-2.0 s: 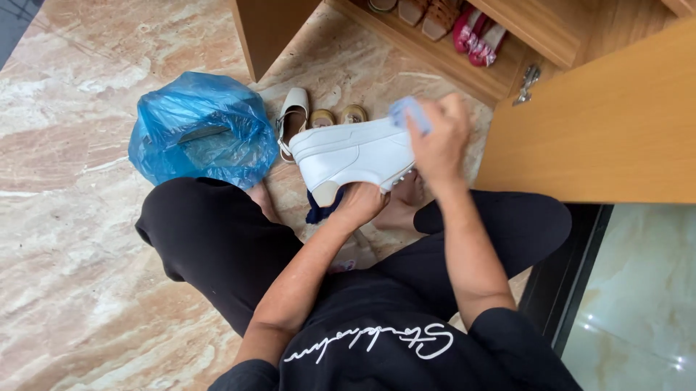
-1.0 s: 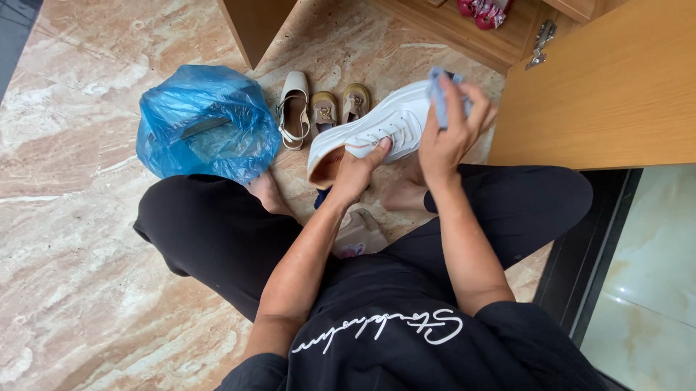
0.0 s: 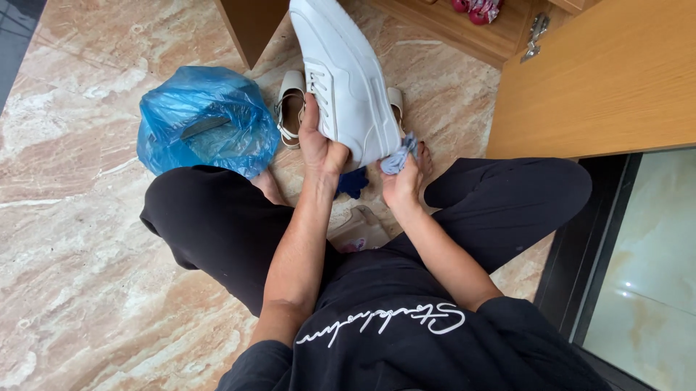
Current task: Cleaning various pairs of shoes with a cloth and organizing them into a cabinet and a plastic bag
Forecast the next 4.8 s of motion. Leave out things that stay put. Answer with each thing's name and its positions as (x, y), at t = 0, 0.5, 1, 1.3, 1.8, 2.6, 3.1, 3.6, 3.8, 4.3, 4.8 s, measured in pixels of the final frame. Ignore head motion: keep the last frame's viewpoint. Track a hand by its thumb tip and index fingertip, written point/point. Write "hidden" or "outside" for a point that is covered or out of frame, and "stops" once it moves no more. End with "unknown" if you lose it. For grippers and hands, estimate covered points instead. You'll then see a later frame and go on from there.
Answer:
white lace-up sneaker: (348, 81) (406, 80) (339, 78) (247, 116) (197, 187) (183, 168) stops
white lace-up sneaker: hidden hidden hidden hidden hidden hidden (185, 112) (141, 121) (132, 116) (270, 100) (388, 64)
light blue cloth: (398, 155) (395, 170) (367, 179) (351, 177) (316, 184) (202, 118) (221, 102) (233, 111) (249, 100) (316, 127) (394, 158)
blue plastic bag: (207, 123) (207, 123) (207, 123) (207, 123) (207, 123) (150, 116) (150, 111) (209, 97) (219, 79) (204, 103) (204, 103)
left hand: (307, 97)/(331, 80) (381, 146)/(387, 121) (352, 136)/(338, 126) (276, 160)/(263, 152) (161, 210)/(170, 207) (193, 123)/(186, 100) (189, 116)/(187, 97) (142, 150)/(128, 108) (88, 140)/(86, 102) (157, 51)/(214, 42) (349, 121)/(353, 113)
right hand: (407, 147)/(404, 135) (408, 140)/(384, 137) (368, 155)/(356, 157) (347, 162)/(346, 172) (302, 176)/(301, 176) (192, 111)/(184, 72) (216, 89)/(196, 55) (215, 107)/(205, 74) (237, 105)/(235, 77) (355, 126)/(326, 121) (389, 129)/(389, 122)

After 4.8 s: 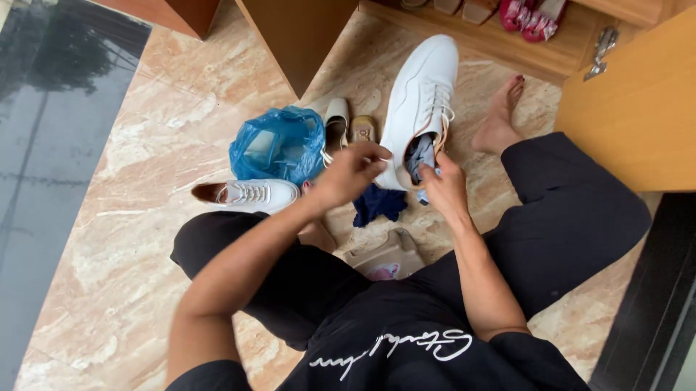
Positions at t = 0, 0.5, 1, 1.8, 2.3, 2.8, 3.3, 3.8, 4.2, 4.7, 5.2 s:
white lace-up sneaker: (419, 103) (387, 105) (346, 122) (379, 138) (377, 131) (348, 108) (364, 123) (424, 119) (421, 110) (382, 120) (347, 117)
light blue cloth: (424, 193) (402, 197) (381, 201) (201, 177) hidden hidden hidden hidden hidden hidden hidden
light blue cloth: (421, 155) (397, 157) (363, 175) hidden hidden (338, 144) (402, 140) (462, 134) (457, 134) (389, 137) (349, 199)
left hand: (377, 158)/(381, 150) (405, 166)/(394, 151) (349, 169)/(331, 146) (359, 170)/(354, 165) (340, 151)/(336, 144) (348, 153)/(338, 129) (343, 156)/(345, 126) (381, 158)/(386, 129) (403, 182)/(394, 177) (356, 142)/(376, 138) (321, 129)/(343, 124)
right hand: (420, 164)/(421, 157) (404, 170)/(407, 163) (372, 177)/(370, 153) (208, 182)/(198, 181) (211, 190)/(222, 178) (335, 136)/(336, 129) (407, 149)/(406, 138) (444, 134)/(461, 116) (446, 139)/(450, 114) (390, 151)/(391, 126) (347, 208)/(352, 178)

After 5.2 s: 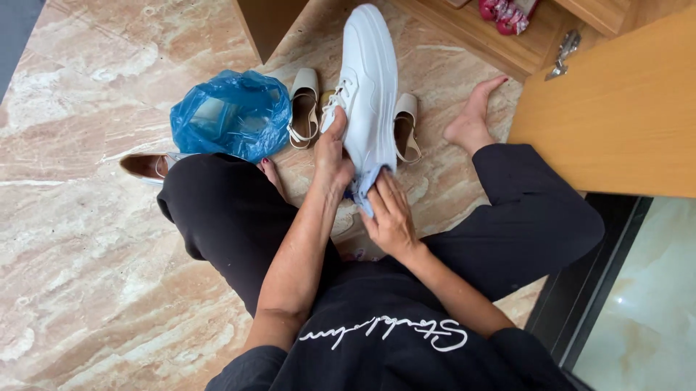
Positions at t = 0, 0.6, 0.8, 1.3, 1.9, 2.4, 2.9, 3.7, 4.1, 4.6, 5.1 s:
white lace-up sneaker: (367, 96) (379, 98) (398, 87) (430, 115) (397, 134) (396, 139) (390, 87) (390, 183) (292, 120) (205, 150) (214, 135)
light blue cloth: (368, 188) (362, 180) (402, 186) (411, 125) (464, 117) (430, 99) (388, 184) (320, 123) (358, 124) (219, 111) (193, 106)
left hand: (339, 107)/(360, 103) (346, 102)/(378, 96) (368, 115)/(382, 100) (393, 136)/(414, 128) (404, 175)/(417, 160) (400, 174)/(417, 159) (360, 108)/(376, 98) (381, 206)/(377, 198) (318, 140)/(301, 127) (235, 167)/(214, 153) (229, 144)/(234, 140)
right hand: (364, 196)/(374, 165) (379, 176)/(373, 158) (415, 183)/(420, 169) (412, 144)/(414, 123) (460, 98)/(463, 100) (427, 105)/(429, 101) (389, 174)/(391, 166) (326, 118)/(326, 111) (346, 119)/(343, 113) (226, 118)/(208, 70) (208, 107)/(191, 97)

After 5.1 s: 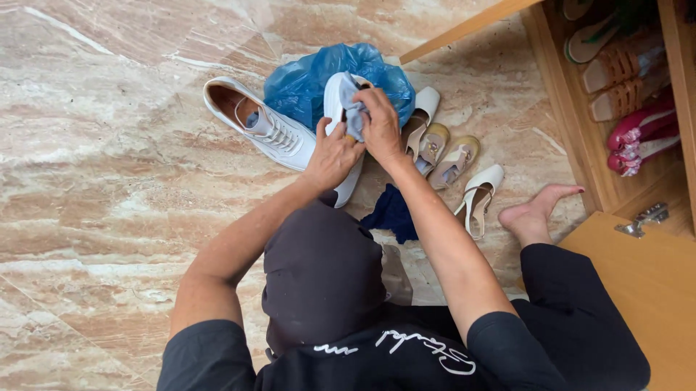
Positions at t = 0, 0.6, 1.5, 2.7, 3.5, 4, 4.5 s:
white lace-up sneaker: (261, 123) (261, 123) (261, 123) (240, 162) (595, 249) outside outside
white lace-up sneaker: (343, 136) (348, 145) (278, 96) (286, 128) outside outside hidden
blue plastic bag: (321, 85) (321, 85) (362, 90) outside stops
left hand: (351, 153)/(357, 152) (358, 174)/(356, 138) (291, 105)/(278, 97) (258, 171)/(234, 152) (625, 269)/(637, 234) outside outside
right hand: (361, 113)/(358, 99) (357, 131)/(361, 149) (393, 87)/(387, 85) (299, 146)/(292, 124) outside outside unknown

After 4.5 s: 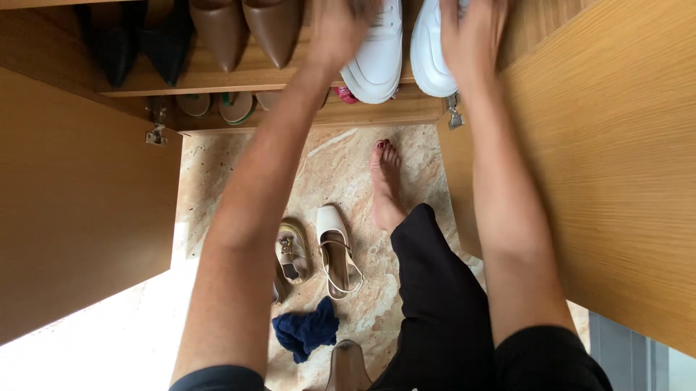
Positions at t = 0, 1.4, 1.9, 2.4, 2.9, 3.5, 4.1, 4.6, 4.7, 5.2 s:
white lace-up sneaker: (375, 52) (351, 152) stops
cream slingback heel: (337, 250) (337, 250) (337, 250) (342, 225) (316, 284) (346, 341) (353, 260) (360, 259) (361, 259) (359, 232)
cream slingback heel: (236, 269) (236, 269) (236, 269) (236, 269) (236, 269) (236, 269) (236, 269) (254, 257) (252, 256) (319, 266)
left hand: (370, 13)/(356, 1) (320, 235)/(369, 221) (265, 271)/(267, 271) (324, 267)/(323, 262) (291, 263)/(314, 261) (331, 302)/(355, 310) (222, 298)/(224, 302) (264, 271)/(246, 270) (260, 270)/(253, 265) (307, 283)/(301, 270)

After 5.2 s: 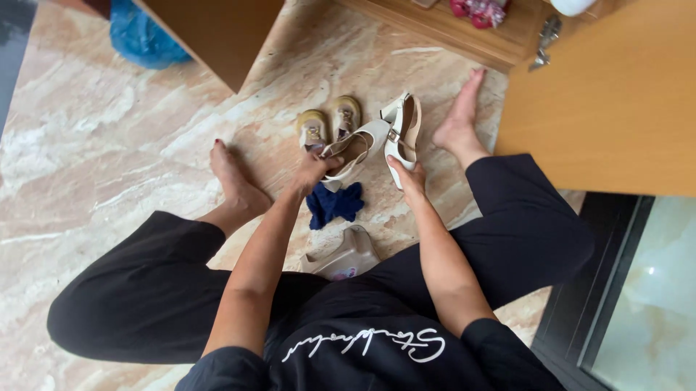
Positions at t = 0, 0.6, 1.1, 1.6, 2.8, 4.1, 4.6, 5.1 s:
cream slingback heel: (402, 136) (389, 148) (375, 189) (377, 179) (393, 184) (412, 74) (504, 12) hidden
cream slingback heel: (355, 152) (335, 109) (271, 93) (350, 113) (525, 31) (494, 6) stops
left hand: (340, 160)/(337, 151) (316, 116)/(314, 112) (267, 113)/(262, 111) (321, 113)/(328, 105) (360, 186)/(368, 174) (366, 77)/(362, 59) (357, 120)/(360, 132) (359, 129)/(359, 134)
right hand: (390, 157)/(401, 159) (387, 175)/(401, 154) (387, 206)/(401, 175) (383, 153)/(404, 101) (505, 32)/(533, 42) (428, 85)/(430, 71) (495, 18)/(516, 14) (495, 15)/(513, 12)

